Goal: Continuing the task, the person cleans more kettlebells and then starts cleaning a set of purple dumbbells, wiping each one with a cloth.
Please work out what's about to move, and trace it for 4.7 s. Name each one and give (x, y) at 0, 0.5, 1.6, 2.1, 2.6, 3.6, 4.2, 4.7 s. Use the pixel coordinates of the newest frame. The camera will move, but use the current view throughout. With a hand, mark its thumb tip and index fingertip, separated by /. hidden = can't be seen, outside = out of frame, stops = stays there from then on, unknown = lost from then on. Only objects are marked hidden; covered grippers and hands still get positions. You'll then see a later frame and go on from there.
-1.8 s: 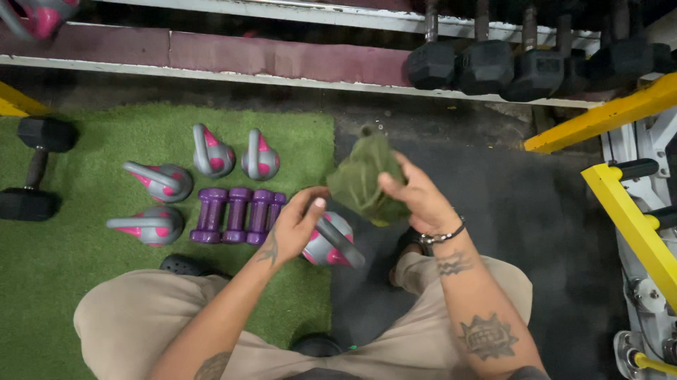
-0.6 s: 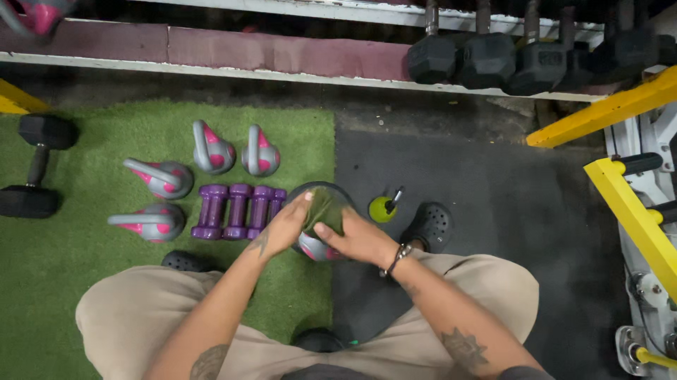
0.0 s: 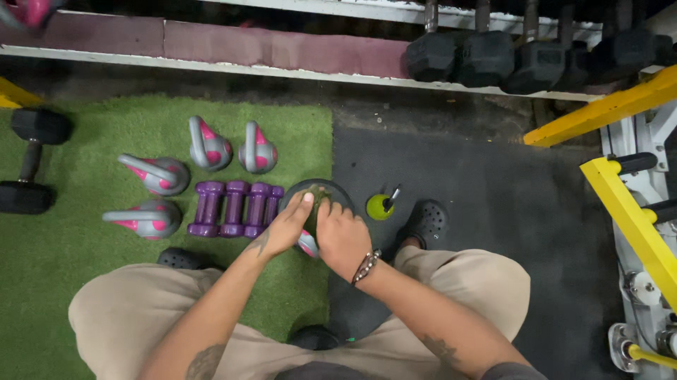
olive green cloth: (316, 205) (320, 212) (351, 183) (315, 213) (322, 223) (325, 224) (358, 188) (322, 205)
grey and pink kettlebell: (310, 241) (311, 238) (323, 224) (310, 238) (318, 240) (314, 238) (322, 224) (306, 219)
left hand: (320, 187)/(318, 187) (305, 186)/(303, 183) (320, 201)/(321, 232) (292, 186)/(298, 217) (308, 195)/(307, 211) (302, 196)/(301, 219) (309, 193)/(307, 209) (295, 187)/(296, 207)
right hand: (328, 232)/(328, 202) (313, 233)/(312, 220) (337, 220)/(350, 177) (311, 236)/(316, 209) (326, 250)/(321, 224) (332, 247)/(316, 213) (341, 192)/(346, 195) (318, 223)/(326, 196)

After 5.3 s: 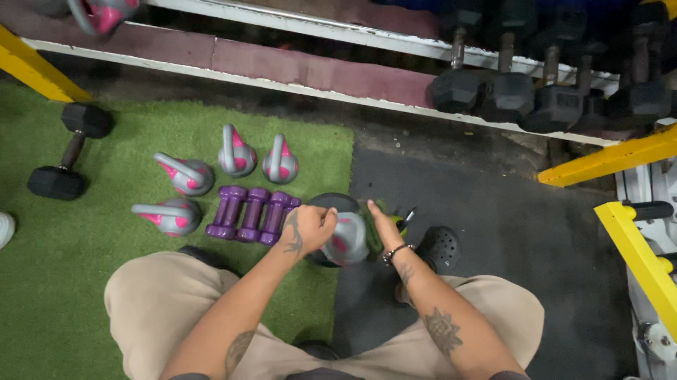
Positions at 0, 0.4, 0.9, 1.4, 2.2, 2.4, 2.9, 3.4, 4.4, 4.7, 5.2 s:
olive green cloth: (374, 227) (355, 209) (371, 217) (354, 212) (357, 208) (365, 207) (362, 206) (352, 209) (364, 206) (356, 209) (348, 212)
grey and pink kettlebell: (343, 236) (329, 232) (350, 244) (339, 237) (341, 241) (347, 245) (351, 246) (344, 243) (351, 245) (350, 248) (339, 242)
left hand: (332, 214)/(325, 230) (318, 201)/(319, 222) (350, 235)/(338, 242) (333, 213)/(326, 227) (332, 224)/(328, 233) (342, 231)/(332, 242) (349, 243)/(335, 249) (337, 222)/(328, 233) (356, 249)/(339, 254) (347, 237)/(334, 245) (329, 219)/(322, 233)
right hand: (364, 201)/(371, 222) (343, 209)/(350, 207) (358, 207)/(368, 225) (340, 212)/(352, 212) (345, 209)/(354, 220) (354, 208)/(368, 229) (353, 211)/(362, 223) (337, 214)/(345, 221) (353, 214)/(361, 224) (346, 218)/(355, 226) (331, 220)/(340, 220)

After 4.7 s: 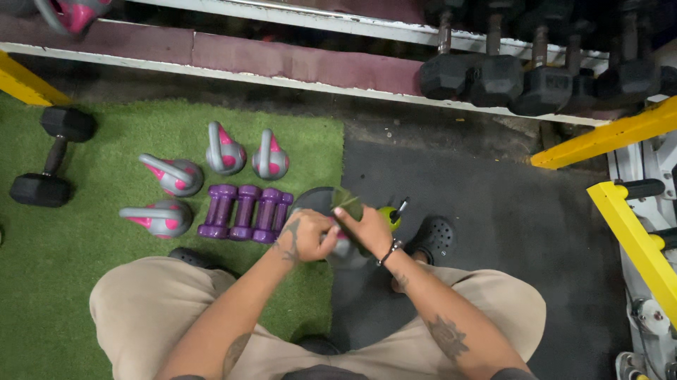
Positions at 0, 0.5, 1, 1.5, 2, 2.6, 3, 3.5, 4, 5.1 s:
olive green cloth: (347, 204) (339, 207) (338, 206) (363, 198) (350, 198) (361, 197) (357, 197) (342, 207) (359, 198) (365, 222)
grey and pink kettlebell: (342, 243) (331, 238) (332, 238) (341, 236) (328, 229) (330, 230) (333, 229) (323, 230) (337, 236) (327, 237)
left hand: (338, 233)/(326, 241) (320, 215)/(313, 229) (320, 214)/(316, 229) (329, 220)/(318, 234) (309, 202)/(308, 223) (311, 205)/(310, 227) (319, 208)/(314, 226) (306, 206)/(306, 226) (316, 224)/(311, 234) (310, 228)/(302, 212)
right hand: (337, 213)/(348, 221) (321, 216)/(331, 215) (323, 213)/(333, 214) (354, 194)/(361, 211) (339, 202)/(345, 206) (346, 199)/(356, 211) (346, 201)/(354, 203) (330, 214)/(341, 210) (342, 205)/(357, 217) (360, 204)/(364, 214)

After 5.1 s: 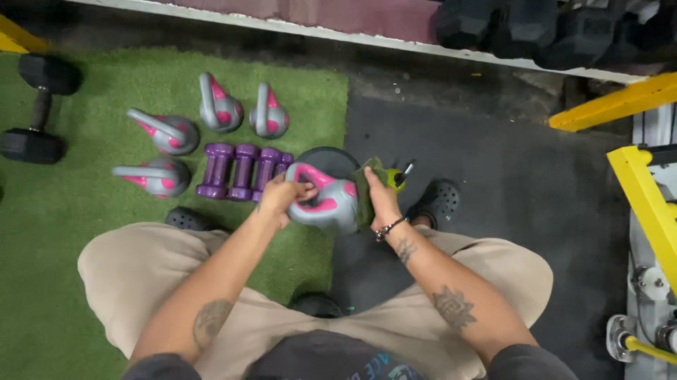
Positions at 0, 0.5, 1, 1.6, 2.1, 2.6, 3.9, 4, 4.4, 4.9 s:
olive green cloth: (367, 186) (327, 186) (349, 173) (365, 179) (359, 176) (351, 186) (339, 186) (341, 180) (326, 201) (360, 170)
grey and pink kettlebell: (327, 201) (307, 194) (318, 192) (332, 205) (328, 200) (319, 194) (309, 201) (311, 203) (304, 200) (325, 203)
left hand: (309, 192)/(301, 174) (302, 157)/(297, 172) (322, 165)/(309, 175) (333, 187)/(316, 186) (327, 182)/(312, 182) (325, 165)/(311, 175) (296, 189)/(310, 174) (296, 189)/(314, 174) (300, 184)/(292, 176) (314, 176)/(306, 169)
right hand: (362, 167)/(366, 177) (326, 201)/(329, 167) (336, 178)/(345, 173) (358, 178)/(360, 192) (345, 175)/(354, 187) (342, 181)/(349, 187) (326, 191)/(340, 178) (328, 187)/(342, 181) (326, 219)/(327, 187) (349, 177)/(357, 189)

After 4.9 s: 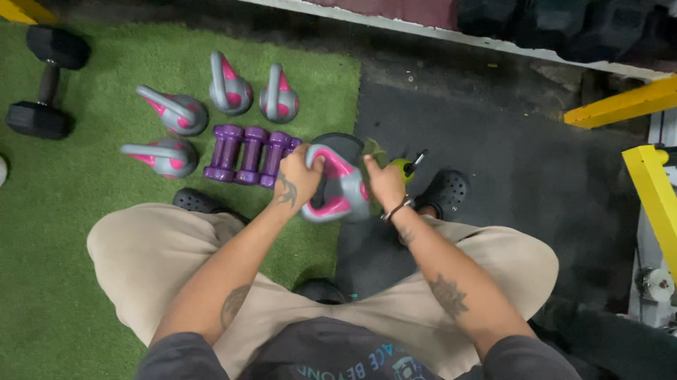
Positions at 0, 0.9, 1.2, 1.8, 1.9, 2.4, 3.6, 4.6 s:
olive green cloth: (372, 155) (363, 150) (354, 159) (350, 168) (348, 170) (373, 157) (361, 150) (370, 155)
grey and pink kettlebell: (336, 187) (344, 183) (329, 171) (327, 170) (326, 171) (336, 183) (335, 180) (342, 184)
left hand: (327, 159)/(318, 151) (343, 170)/(331, 181) (316, 132)/(316, 155) (310, 138)/(313, 161) (308, 140)/(313, 163) (320, 150)/(308, 139) (332, 151)/(317, 155) (340, 162)/(325, 163)
right hand: (361, 161)/(368, 174) (355, 152)/(362, 164) (342, 159)/(351, 148) (341, 172)/(349, 154) (343, 177)/(349, 152) (359, 153)/(363, 156) (350, 151)/(356, 174) (357, 155)/(362, 168)

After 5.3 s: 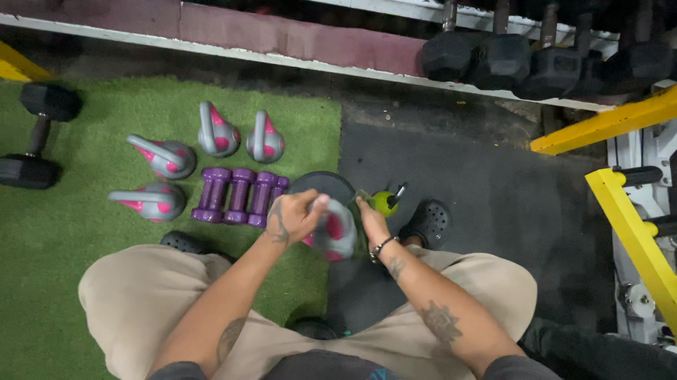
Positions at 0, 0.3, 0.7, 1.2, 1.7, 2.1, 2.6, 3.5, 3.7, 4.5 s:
olive green cloth: (362, 211) (365, 198) (336, 207) (340, 196) (354, 194) (367, 179) (345, 186) (347, 198) (347, 202) (359, 181)
grey and pink kettlebell: (332, 228) (328, 213) (310, 220) (317, 234) (324, 222) (324, 208) (321, 217) (328, 237) (324, 233) (327, 215)
left hand: (324, 200)/(315, 210) (297, 185)/(291, 180) (295, 205)/(290, 196) (304, 219)/(304, 197) (313, 198)/(312, 210) (317, 182)/(309, 195) (306, 183)/(306, 193) (323, 219)/(315, 222) (314, 201)/(311, 209) (330, 223)/(322, 221)
right hand: (355, 198)/(358, 212) (354, 191)/(360, 201) (328, 207)/(336, 199) (325, 202)/(339, 211) (348, 203)/(348, 205) (352, 176)/(362, 189) (332, 187)/(344, 197) (337, 203)/(348, 219) (338, 204)/(344, 216) (346, 187)/(354, 196)

